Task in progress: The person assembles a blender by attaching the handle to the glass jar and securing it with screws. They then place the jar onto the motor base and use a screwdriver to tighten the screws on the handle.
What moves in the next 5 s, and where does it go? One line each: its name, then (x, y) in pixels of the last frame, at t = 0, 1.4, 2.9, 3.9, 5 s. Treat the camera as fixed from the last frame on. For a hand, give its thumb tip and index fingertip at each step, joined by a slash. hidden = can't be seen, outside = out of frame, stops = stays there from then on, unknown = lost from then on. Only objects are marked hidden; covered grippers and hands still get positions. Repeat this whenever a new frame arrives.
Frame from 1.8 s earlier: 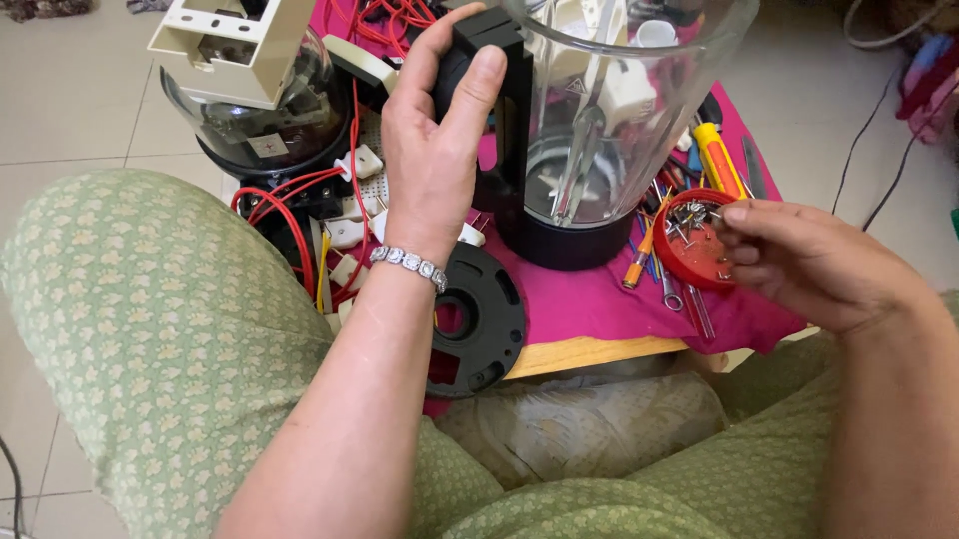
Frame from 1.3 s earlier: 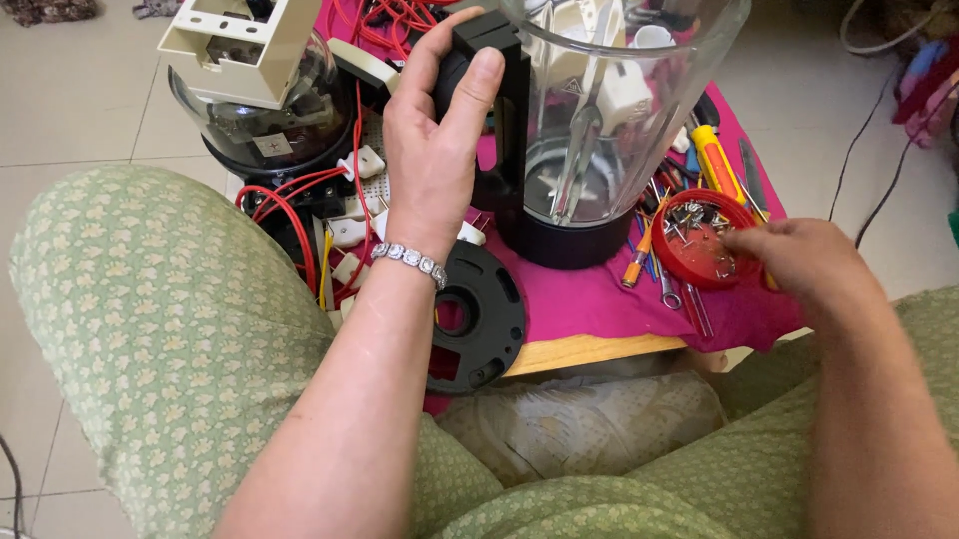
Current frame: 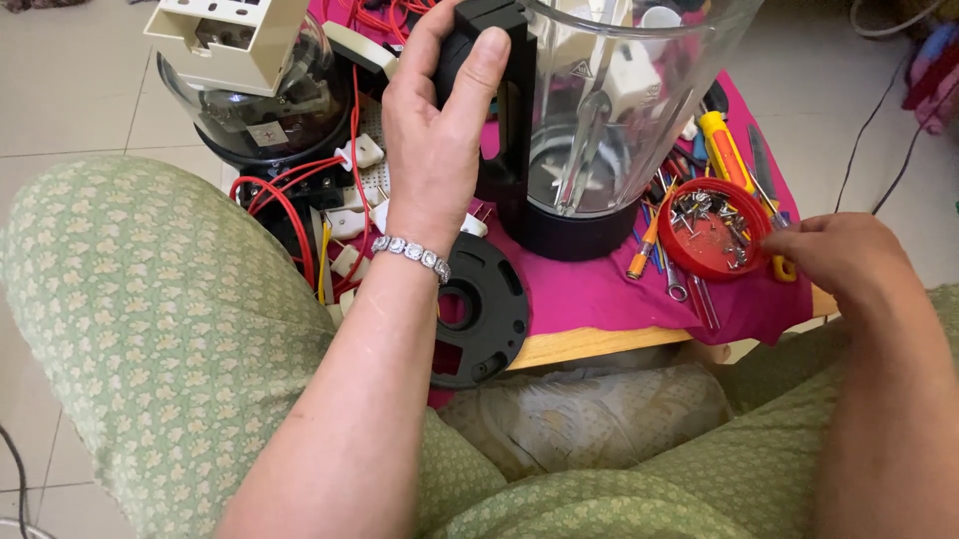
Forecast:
glass blender jar with black handle: (595, 109) (591, 109) (591, 113) (590, 109) (622, 89)
left hand: (494, 47)/(464, 5) (494, 49)/(475, 5) (494, 50)/(464, 10) (492, 51)/(462, 9) (489, 55)/outside
right hand: (770, 246)/(792, 249) (745, 254)/(764, 275) (761, 247)/(786, 254) (711, 255)/(732, 258) (523, 74)/(532, 71)

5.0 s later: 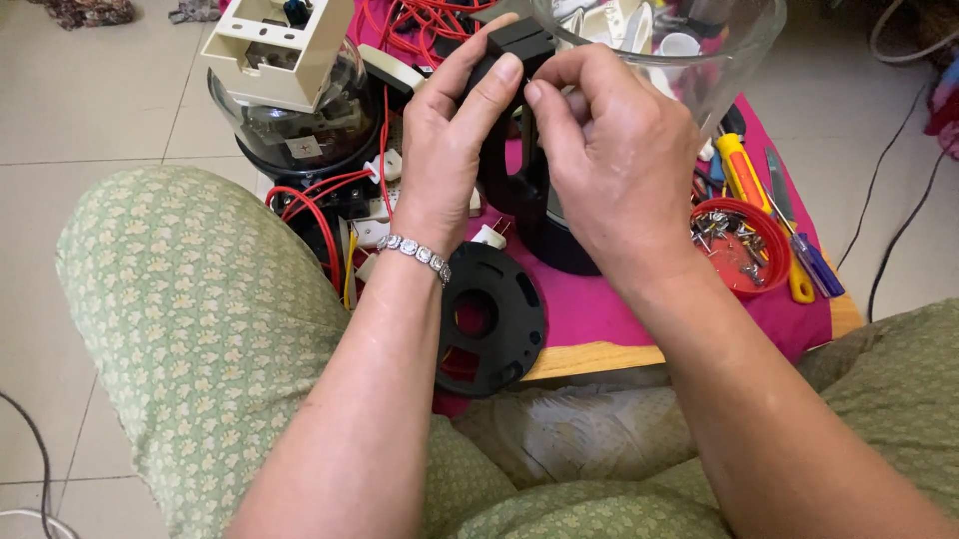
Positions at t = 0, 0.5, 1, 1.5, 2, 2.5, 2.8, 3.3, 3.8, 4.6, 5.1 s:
glass blender jar with black handle: (637, 105) (639, 105) (640, 101) (637, 95) (640, 89) (633, 89) (633, 94) (612, 129) stops
red lid holding screws: (739, 247) (739, 247) (739, 247) (739, 247) (739, 247) (739, 247) (739, 247) (739, 247) (739, 247) (723, 244) (720, 208)
small silver screw: (532, 81) hidden hidden hidden hidden (529, 72) (527, 77) (522, 76) stops
left hand: (510, 74)/(511, 21) (509, 70)/(509, 20) (504, 73)/(508, 23) (499, 65)/(509, 21) (496, 82)/(510, 21) (535, 95)/(509, 23) (538, 96)/(509, 20) (529, 93)/(482, 39) (521, 95)/(494, 38) (526, 95)/(499, 27) (528, 96)/(501, 28)
right hand: (543, 92)/(551, 89) (535, 80)/(560, 83) (530, 76)/(546, 77) (540, 82)/(550, 78) (537, 81)/(549, 77) (552, 75)/(548, 72) (558, 87)/(552, 77) (719, 266)/(716, 271) (630, 276)/(646, 263) (789, 224)/(796, 215) (782, 221)/(784, 222)

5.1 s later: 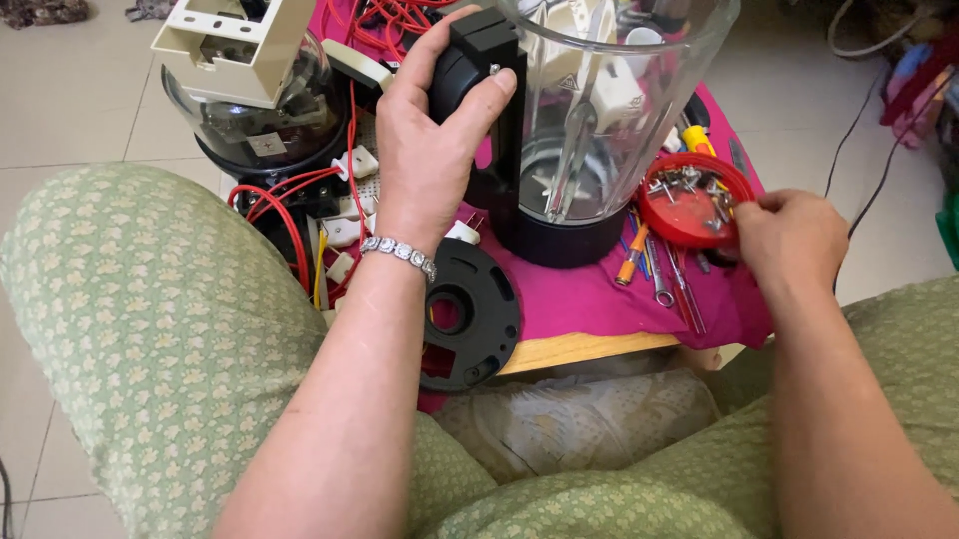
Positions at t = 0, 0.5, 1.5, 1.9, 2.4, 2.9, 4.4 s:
red lid holding screws: (695, 199) (673, 178) (732, 245) stops
blue-handled screwdriver: (763, 223) (763, 223) (763, 223) (783, 225) (777, 223) (715, 160) (691, 170)
long red-handled screwdriver: (682, 287) (682, 287) (682, 287) (682, 287) (682, 287) (682, 287) (640, 279)
right hand: (755, 212)/(757, 213) (712, 195)/(718, 188) (779, 236)/(787, 226) (835, 256)/(825, 238) (798, 262)/(800, 237) (737, 177)/(745, 149) (644, 289)/(622, 275)

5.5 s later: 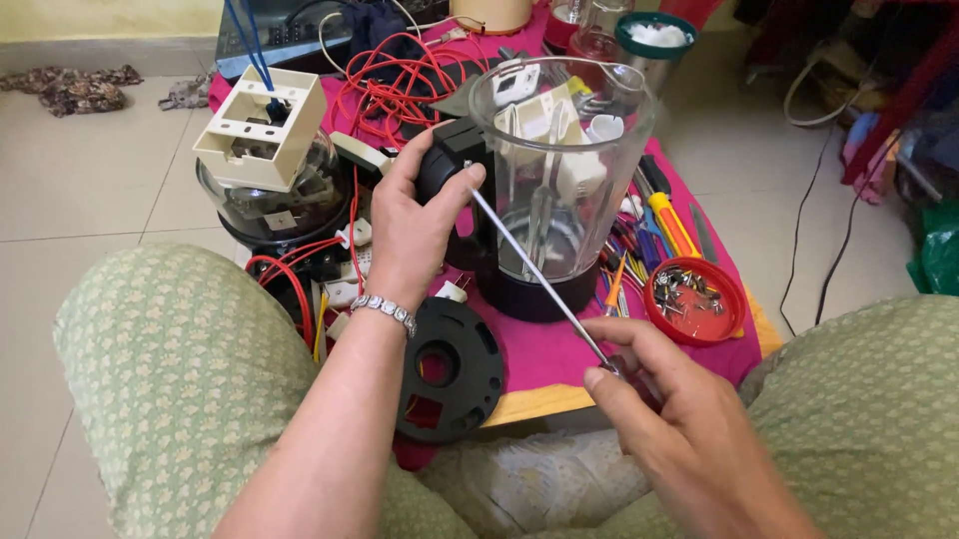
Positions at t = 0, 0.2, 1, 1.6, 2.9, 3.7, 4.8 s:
long red-handled screwdriver: (577, 326) (580, 312) (581, 296) (589, 284) (593, 286) (594, 281) (587, 283)
left hand: (473, 176)/(446, 136) (473, 177)/(451, 134) (472, 182)/(444, 140) (471, 181)/(445, 137) (471, 179)/(453, 130) (477, 183)/(457, 128) (494, 179)/(465, 143)
right hand: (596, 381)/(576, 341) (608, 366)/(585, 326) (610, 344)/(592, 309) (636, 305)/(591, 299) (613, 324)/(601, 307) (627, 317)/(600, 297) (607, 336)/(587, 280)

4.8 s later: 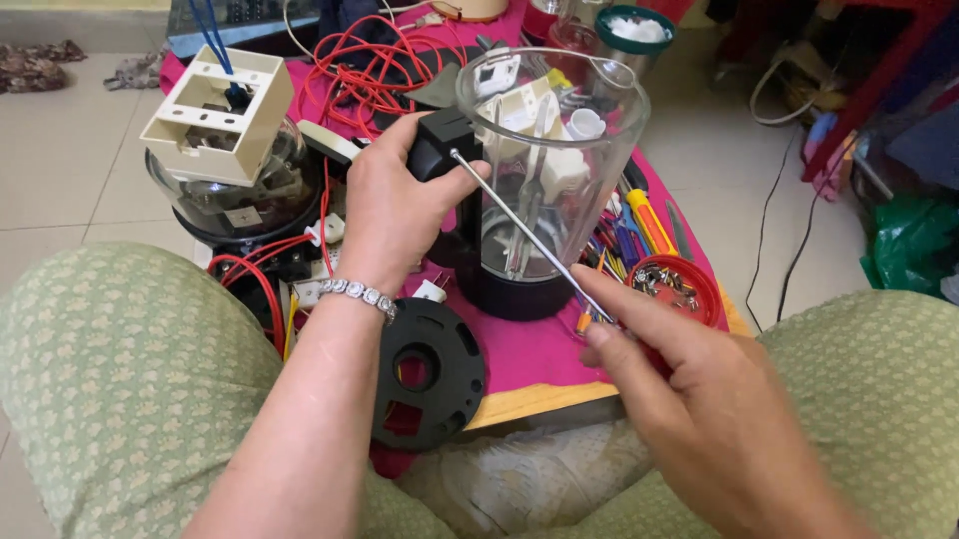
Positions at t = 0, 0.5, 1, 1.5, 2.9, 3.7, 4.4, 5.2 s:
long red-handled screwdriver: (572, 281) (577, 277) (567, 277) (568, 273) (567, 274) (615, 292) (601, 303) (597, 310)
left hand: (479, 174)/(448, 135) (474, 170)/(441, 133) (473, 176)/(442, 139) (480, 173)/(447, 137) (470, 173)/(440, 140) (449, 136)/(442, 107) (454, 137)/(440, 111) (468, 160)/(428, 160)
right hand: (600, 341)/(577, 282) (633, 287)/(617, 331) (615, 293)/(562, 287) (589, 322)/(564, 263) (611, 282)/(531, 254) (597, 315)/(581, 316) (581, 323)/(569, 319) (579, 326)/(565, 320)

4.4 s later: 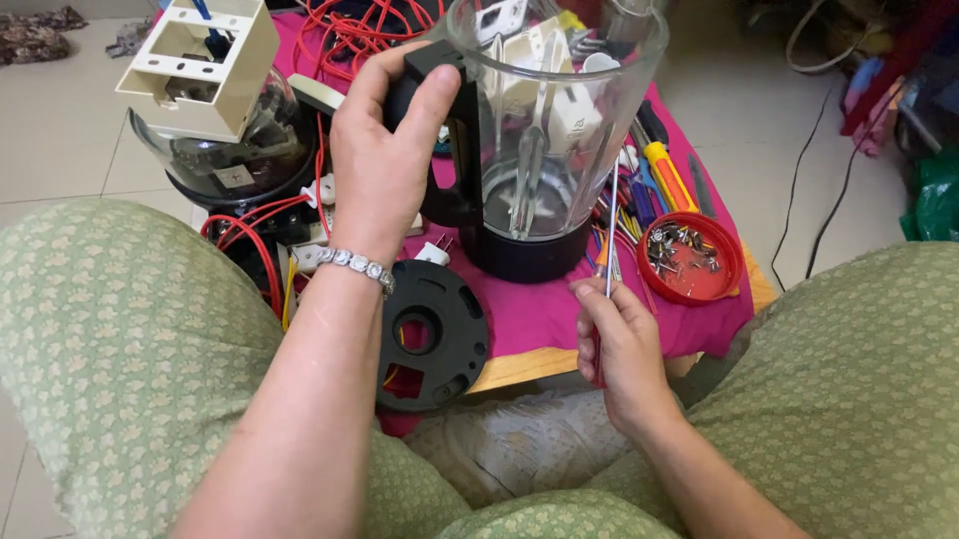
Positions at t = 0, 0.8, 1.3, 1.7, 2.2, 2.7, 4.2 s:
long red-handled screwdriver: (610, 269) (605, 278) (603, 282) (602, 282) (600, 284) (600, 285) (448, 123)
left hand: (447, 84)/(432, 56) (464, 112)/(422, 115) (417, 98)/(435, 115) (363, 84)/(440, 138) (361, 88)/(434, 136) (370, 86)/(407, 82) (363, 86)/(407, 94)
right hand: (588, 292)/(575, 288) (586, 294)/(572, 289) (583, 297)/(572, 292) (581, 297)/(570, 294) (579, 298)/(569, 295) (578, 297)/(568, 295) (413, 140)/(432, 172)

